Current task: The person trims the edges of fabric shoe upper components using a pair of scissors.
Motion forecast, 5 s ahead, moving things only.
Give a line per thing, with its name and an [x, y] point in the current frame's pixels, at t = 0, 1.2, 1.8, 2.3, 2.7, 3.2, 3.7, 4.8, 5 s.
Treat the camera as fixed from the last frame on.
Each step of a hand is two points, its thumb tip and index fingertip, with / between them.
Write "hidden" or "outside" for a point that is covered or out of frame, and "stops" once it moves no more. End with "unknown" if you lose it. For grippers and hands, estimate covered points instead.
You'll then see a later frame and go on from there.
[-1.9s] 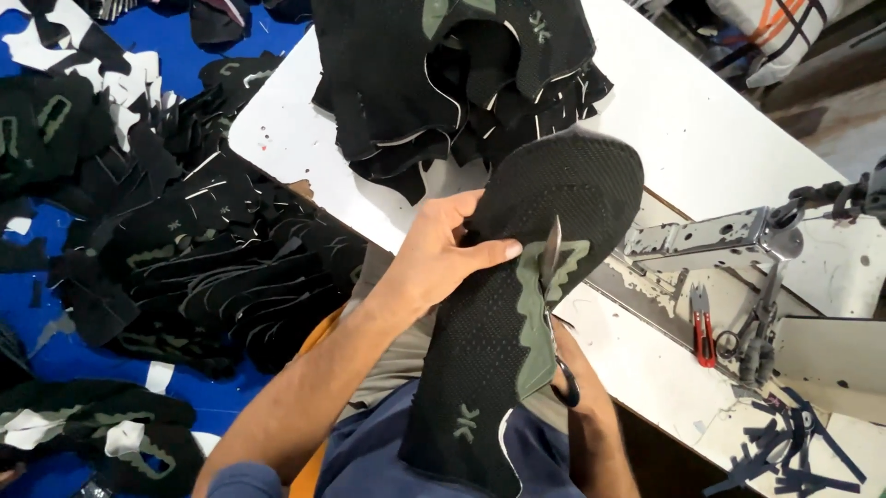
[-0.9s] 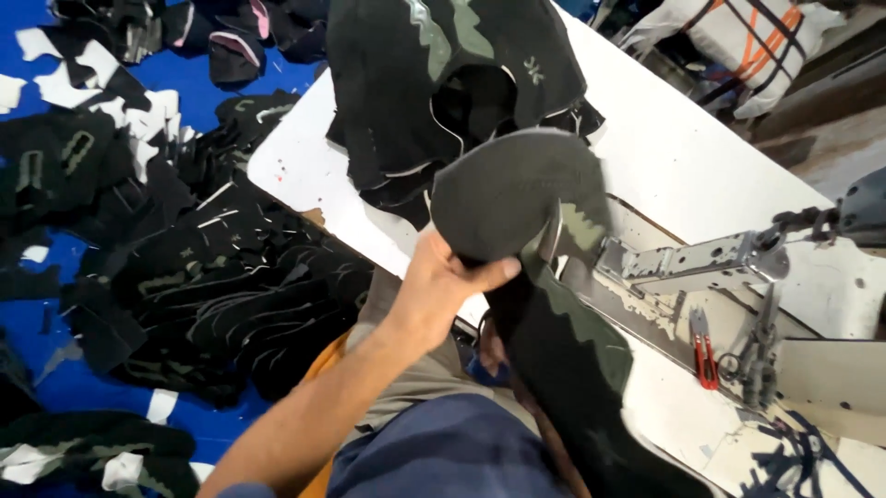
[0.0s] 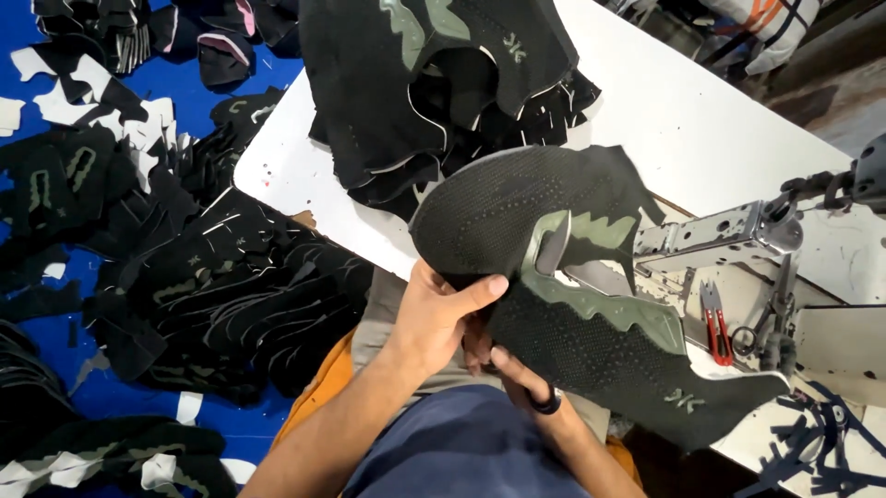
large black-handled scissors: [550, 256] [526, 287] [530, 259] [531, 258] [543, 254] [529, 266] [539, 268] [528, 287] [526, 290]
black shoe upper with green trim: [561, 284] [555, 264] [506, 221] [502, 231] [504, 243] [500, 244] [510, 265] [508, 273] [506, 273]
left hand: [497, 287]/[495, 263] [477, 278]/[473, 247] [493, 282]/[486, 248] [477, 260]/[470, 208] [493, 274]/[487, 241] [484, 279]/[487, 248] [500, 277]/[502, 253] [497, 277]/[501, 255] [494, 282]/[498, 260]
right hand: [503, 355]/[484, 351] [490, 361]/[497, 332] [491, 353]/[495, 319] [515, 357]/[516, 331] [521, 366]/[521, 341] [526, 379]/[525, 355] [532, 383]/[529, 360] [518, 328]/[511, 307] [513, 326]/[505, 309]

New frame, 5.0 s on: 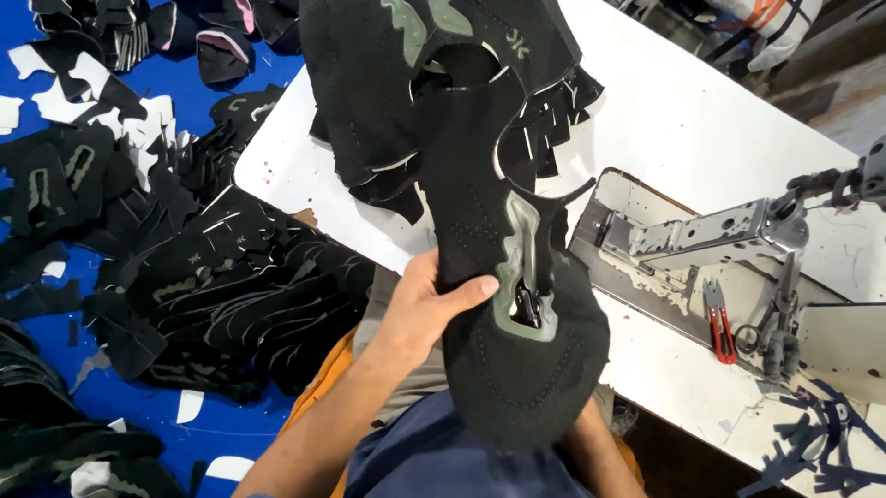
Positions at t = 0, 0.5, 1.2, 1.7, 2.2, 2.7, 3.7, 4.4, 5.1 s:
large black-handled scissors: [527, 293] [549, 269] [544, 286] [535, 296] [538, 300] [533, 297] [523, 293] [525, 233] [642, 264]
black shoe upper with green trim: [505, 277] [518, 281] [522, 290] [506, 300] [510, 329] [507, 328] [514, 346] [498, 306] hidden
left hand: [493, 286]/[497, 264] [509, 279]/[511, 262] [506, 279]/[511, 266] [494, 269]/[498, 252] [492, 283]/[494, 266] [489, 283]/[489, 269] [487, 305]/[488, 282] [469, 291]/[463, 262] [155, 179]/[80, 161]
right hand: [514, 329]/[506, 313] [498, 350]/[503, 322] [501, 381]/[506, 352] [521, 337]/[522, 317] [527, 336]/[526, 315] [543, 341]/[538, 312] [550, 336]/[548, 307] [563, 319]/[565, 292] [697, 295]/[618, 298]

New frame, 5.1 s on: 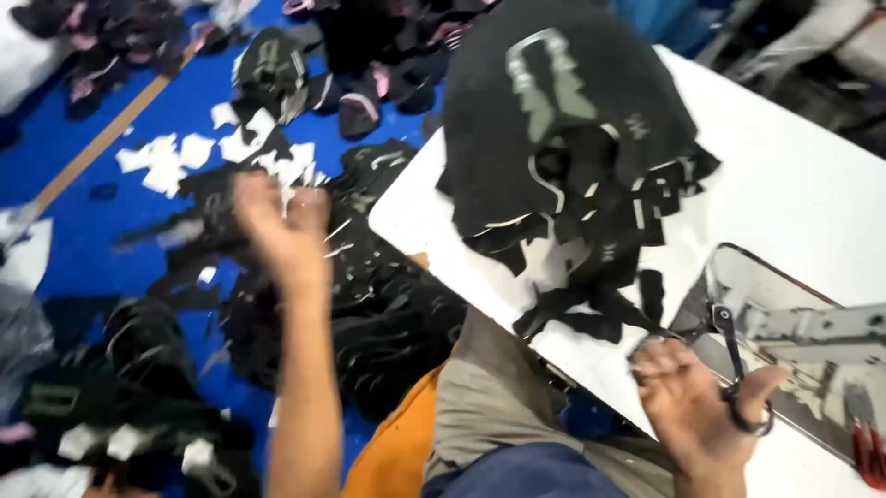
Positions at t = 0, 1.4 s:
large black-handled scissors: [723, 332] [614, 349]
black shoe upper with green trim: [556, 111] [544, 235]
left hand: [307, 196]/[261, 176] [552, 295]/[549, 281]
right hand: [783, 372]/[694, 361] [583, 416]/[590, 377]

